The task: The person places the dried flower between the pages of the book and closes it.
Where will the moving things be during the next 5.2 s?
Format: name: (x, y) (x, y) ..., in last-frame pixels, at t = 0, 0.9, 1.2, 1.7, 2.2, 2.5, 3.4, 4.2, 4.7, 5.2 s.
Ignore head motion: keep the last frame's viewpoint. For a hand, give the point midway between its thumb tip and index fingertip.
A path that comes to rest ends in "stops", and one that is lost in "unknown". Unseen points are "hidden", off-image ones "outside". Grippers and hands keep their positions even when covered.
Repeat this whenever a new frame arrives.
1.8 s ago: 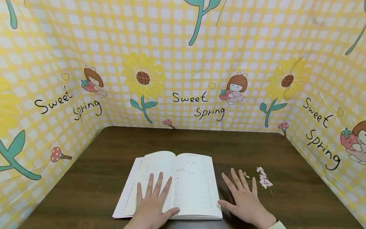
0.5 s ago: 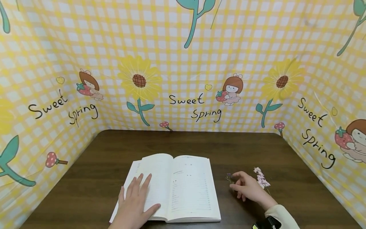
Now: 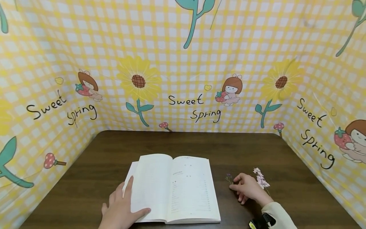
dried sprig with small purple flowers: (230, 179) (230, 179) (230, 179) (230, 182) (231, 177) (230, 173) (219, 170) (203, 171) (193, 171) (189, 170)
left hand: (137, 190) (136, 192) (136, 192) (136, 192) (136, 193) (136, 193) (137, 192) (140, 197) stops
right hand: (225, 185) (227, 187) (229, 186) (230, 187) (229, 184) (227, 182) (215, 178) (200, 180) (190, 180) (182, 179)

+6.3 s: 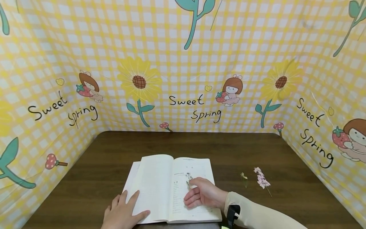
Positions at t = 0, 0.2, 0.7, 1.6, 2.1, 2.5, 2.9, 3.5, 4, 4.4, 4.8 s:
left hand: (139, 199) (139, 199) (140, 198) (147, 192) (152, 193) (149, 196) (145, 198) unknown
right hand: (182, 182) (183, 182) (201, 181) (216, 189) (213, 197) (207, 204) (206, 205) (201, 209) (206, 201) (207, 185) (208, 182)

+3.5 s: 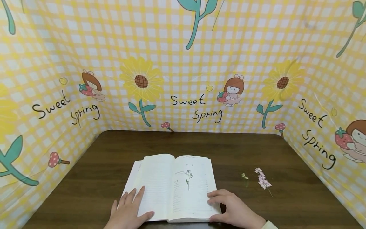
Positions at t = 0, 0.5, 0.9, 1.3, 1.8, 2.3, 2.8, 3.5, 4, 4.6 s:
right hand: (201, 209) (206, 201) (208, 185) (209, 181) (201, 177) (191, 174) (176, 173) (155, 178) (147, 186) (146, 190)

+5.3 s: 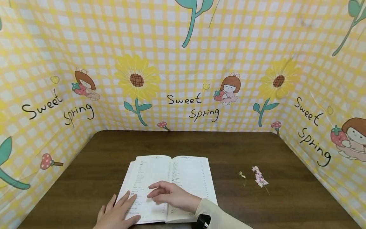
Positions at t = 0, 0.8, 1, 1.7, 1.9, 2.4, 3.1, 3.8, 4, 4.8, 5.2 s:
dried sprig with small yellow flowers: (242, 177) (242, 177) (242, 177) (242, 177) (242, 177) (242, 177) (240, 177) (239, 177) (239, 176) (238, 172) (233, 171)
right hand: (146, 191) (184, 185) (196, 182) (227, 180) (232, 180) (237, 179) (236, 182) (236, 186) (236, 185) (233, 179) (228, 179)

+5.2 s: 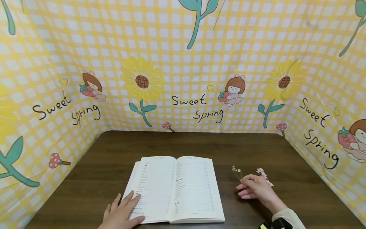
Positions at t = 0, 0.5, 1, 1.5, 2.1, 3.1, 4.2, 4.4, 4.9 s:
dried sprig with small yellow flowers: (237, 172) (226, 172) (210, 169) (194, 170) (188, 178) stops
right hand: (232, 180) (221, 180) (205, 179) (189, 181) (183, 188) (189, 183) (212, 198) (212, 199) (209, 195)

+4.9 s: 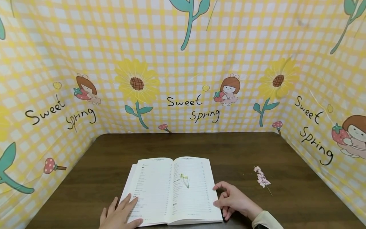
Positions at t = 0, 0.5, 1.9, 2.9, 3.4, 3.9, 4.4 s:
right hand: (206, 196) (206, 196) (206, 203) (205, 190) (200, 186) (183, 198) (170, 209)

